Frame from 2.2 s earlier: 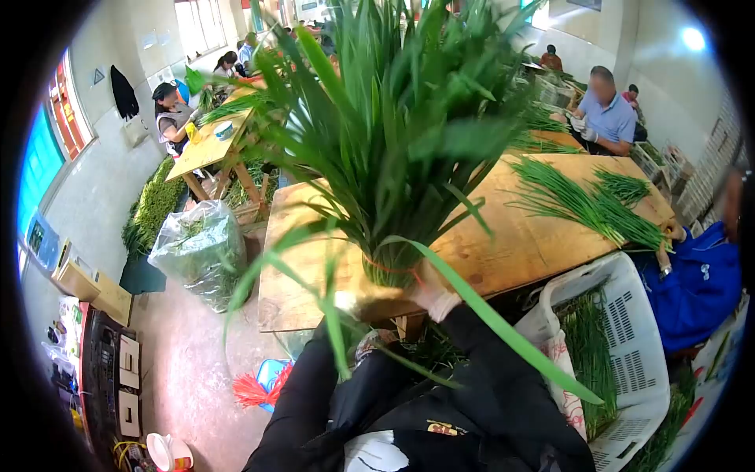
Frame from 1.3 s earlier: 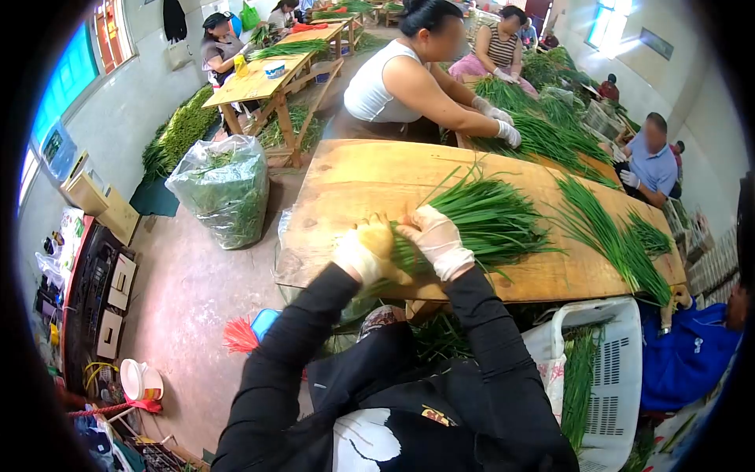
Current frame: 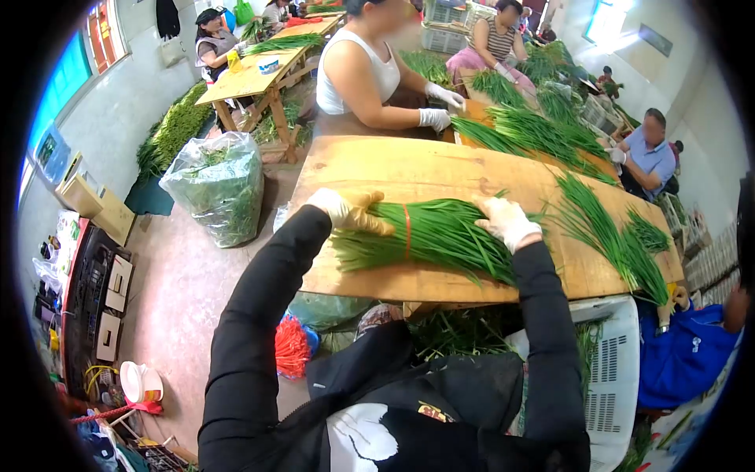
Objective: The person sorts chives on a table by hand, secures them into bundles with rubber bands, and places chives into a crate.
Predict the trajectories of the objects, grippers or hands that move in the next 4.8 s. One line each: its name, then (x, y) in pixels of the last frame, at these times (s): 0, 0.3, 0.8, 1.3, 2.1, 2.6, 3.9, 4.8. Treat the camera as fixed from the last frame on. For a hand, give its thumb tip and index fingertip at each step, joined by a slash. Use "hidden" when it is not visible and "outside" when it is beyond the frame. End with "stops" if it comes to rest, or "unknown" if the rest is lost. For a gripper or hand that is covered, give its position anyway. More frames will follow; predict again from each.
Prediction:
chive bundle with red tie: (442, 234) (460, 232) (438, 222) (448, 220) (442, 220) (441, 225) (457, 232) (457, 233)
left hand: (383, 238)/(379, 204) (385, 265)/(386, 196) (409, 269)/(377, 205) (407, 262)/(378, 197) (401, 268)/(379, 203) (381, 268)/(386, 206) (384, 272)/(381, 207) (404, 238)/(406, 229)
right hand: (484, 220)/(481, 194) (412, 249)/(426, 210) (434, 276)/(419, 211) (576, 200)/(577, 181) (461, 218)/(454, 198) (454, 211)/(463, 153) (389, 216)/(396, 209) (394, 229)/(408, 233)

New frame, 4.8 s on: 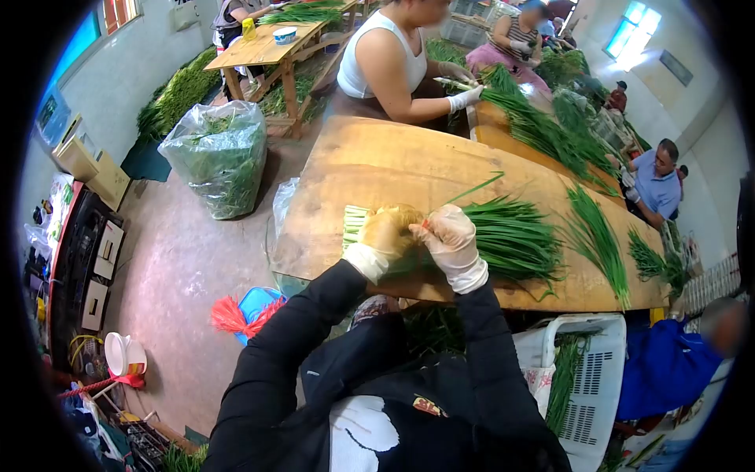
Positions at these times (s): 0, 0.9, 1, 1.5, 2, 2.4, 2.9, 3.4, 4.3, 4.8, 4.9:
chive bundle with red tie: (478, 238) (460, 241) (464, 239) (484, 244) (484, 244) (503, 253) (505, 269) (500, 271) (498, 273) (487, 270) (488, 270)
left hand: (420, 235)/(423, 226) (412, 229)/(413, 210) (416, 225)/(416, 209) (414, 248)/(422, 230) (412, 249)/(415, 216) (415, 267)/(440, 232) (518, 257)/(531, 249) (506, 265)/(525, 235) (511, 265)/(523, 245) (511, 255)/(515, 242) (513, 255)/(513, 246)
right hand: (415, 227)/(430, 233) (396, 263)/(392, 279) (401, 255)/(397, 272) (417, 234)/(412, 248) (407, 245)/(400, 247) (461, 316)/(463, 285) (502, 298)/(528, 272) (583, 241)/(578, 235) (559, 266)/(573, 255) (523, 272)/(531, 266) (522, 275)/(529, 268)

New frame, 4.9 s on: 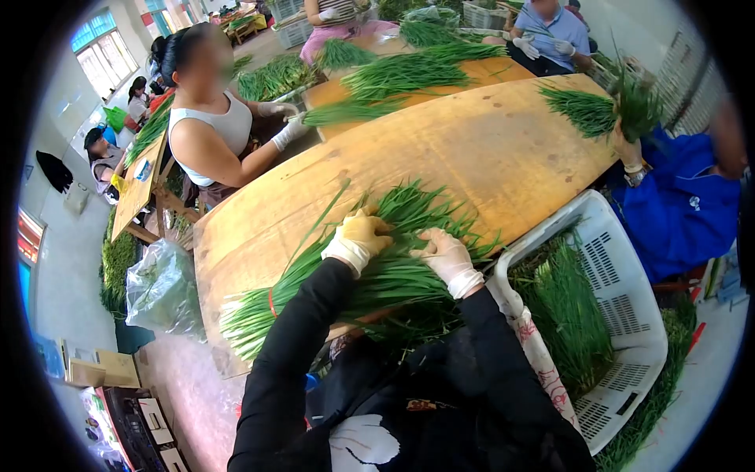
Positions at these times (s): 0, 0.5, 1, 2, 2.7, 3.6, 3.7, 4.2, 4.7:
chive bundle with red tie: (372, 274) (365, 272) (362, 278) (368, 263) (357, 259) (278, 300) (272, 303) (306, 323) outside
left hand: (388, 241)/(385, 230) (385, 232)/(381, 229) (387, 233)/(383, 228) (363, 234)/(357, 229) (347, 225)/(344, 225) (313, 370)/(311, 342) (316, 369)/(314, 338) (388, 391)/(384, 280) (639, 351)/(640, 309)
right hand: (411, 255)/(422, 237) (426, 211)/(432, 195) (397, 232)/(408, 229) (502, 263)/(495, 256) (466, 219)/(462, 229) (310, 319)/(260, 279) (311, 320)/(257, 280) (365, 354)/(398, 243) (559, 415)/(664, 374)

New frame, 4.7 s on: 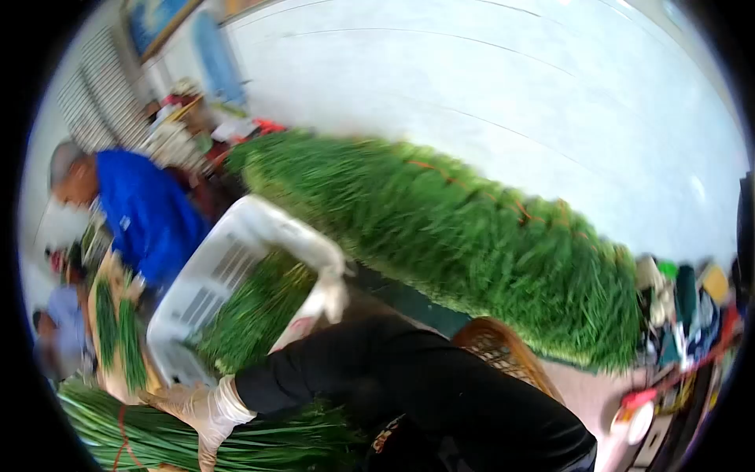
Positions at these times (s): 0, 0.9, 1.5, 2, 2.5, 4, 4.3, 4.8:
chive bundle with red tie: (195, 439) (551, 179) (526, 240) (468, 233) hidden hidden hidden hidden
left hand: (145, 407)/(137, 395) (413, 327)/(413, 310) (343, 359)/(339, 347) (276, 425)/(262, 411) outside/(198, 469) (251, 371)/(239, 366) stops
right hand: (207, 460)/(138, 373) (568, 184)/(573, 169) (525, 245)/(544, 236) (413, 304)/(400, 282) (314, 339)/(297, 330) (300, 285)/(285, 275) (307, 286)/(282, 271) (295, 285)/(289, 278)

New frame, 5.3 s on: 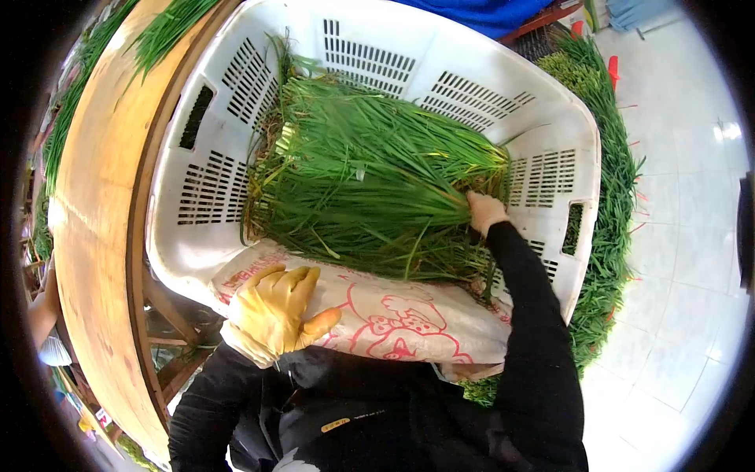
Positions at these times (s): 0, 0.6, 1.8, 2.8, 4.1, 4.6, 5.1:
loose bunch of chives: (395, 177) (409, 127) (102, 353) (47, 334) (102, 413) (142, 448) (159, 429)
left hand: (337, 316)/(312, 271) (332, 314)/(309, 275) (152, 439)/(142, 424) unknown
right hand: (477, 215)/(473, 198) (503, 191)/(499, 167) (138, 423)/(92, 375) unknown

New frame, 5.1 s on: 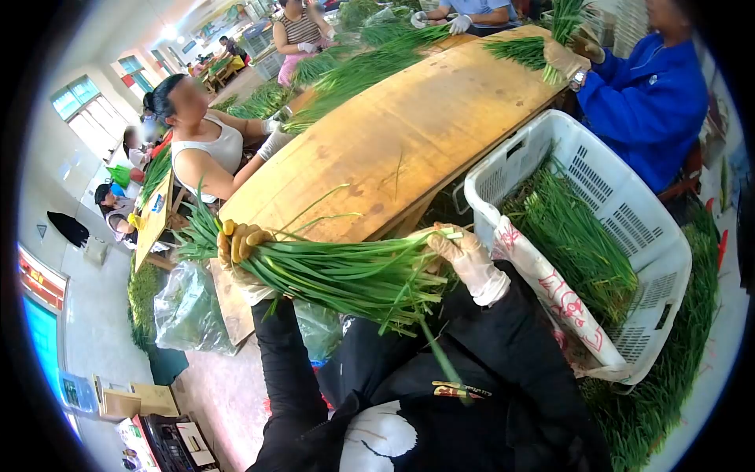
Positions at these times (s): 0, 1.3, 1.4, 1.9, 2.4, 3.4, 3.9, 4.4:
loose bunch of chives: (324, 267) (276, 273) (282, 272) (307, 259) (294, 261) (278, 267) (290, 270) (291, 255)
left hand: (220, 235)/(225, 236) (166, 267)/(172, 259) (170, 261)/(176, 254) (211, 240)/(218, 228) (206, 240)/(211, 229) (185, 256)/(187, 255) (200, 241)/(204, 239) (190, 241)/(194, 236)
right hand: (429, 239)/(421, 234) (461, 277)/(470, 243) (431, 302)/(413, 243) (412, 252)/(389, 233) (414, 260)/(423, 245) (463, 278)/(471, 251) (372, 267)/(369, 245) (407, 269)/(392, 249)

